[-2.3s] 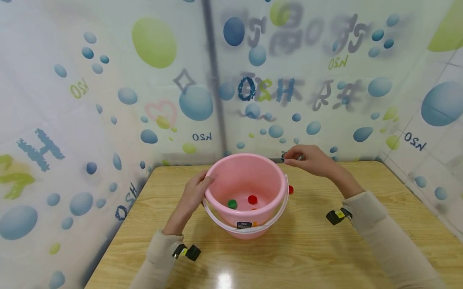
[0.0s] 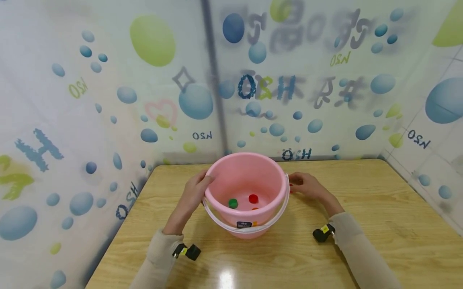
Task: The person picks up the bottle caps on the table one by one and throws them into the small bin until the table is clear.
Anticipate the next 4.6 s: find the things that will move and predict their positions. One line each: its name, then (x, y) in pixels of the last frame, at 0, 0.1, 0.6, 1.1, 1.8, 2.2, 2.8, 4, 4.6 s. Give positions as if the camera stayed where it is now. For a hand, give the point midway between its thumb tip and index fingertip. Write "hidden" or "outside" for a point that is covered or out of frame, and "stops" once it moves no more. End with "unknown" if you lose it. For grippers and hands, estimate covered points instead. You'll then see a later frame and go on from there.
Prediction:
red bottle cap: (291, 187) (290, 187) (292, 186) (291, 186) (291, 184) (291, 183) (292, 181) (293, 173) (293, 170)
right hand: (282, 183) (282, 183) (284, 188) (284, 188) (284, 186) (285, 185) (286, 181) (287, 173) (287, 170)

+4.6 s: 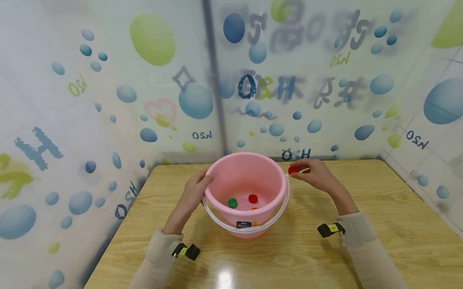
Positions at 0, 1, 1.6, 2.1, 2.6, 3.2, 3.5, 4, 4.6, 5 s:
red bottle cap: (293, 170) (294, 167) (296, 164) (299, 158) (298, 154) (287, 153) (280, 154) (269, 158) (258, 163) (252, 166)
right hand: (287, 170) (287, 167) (290, 165) (293, 159) (291, 156) (280, 155) (273, 156) (263, 160) (251, 167) (245, 169)

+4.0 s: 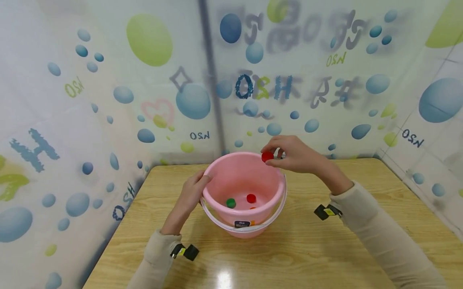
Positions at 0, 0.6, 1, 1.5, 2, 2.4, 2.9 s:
red bottle cap: (267, 157) (256, 163) (250, 165) (249, 163) (250, 162) (250, 163) (249, 166)
right hand: (260, 159) (248, 167) (243, 169) (241, 166) (242, 165) (243, 167) (242, 170)

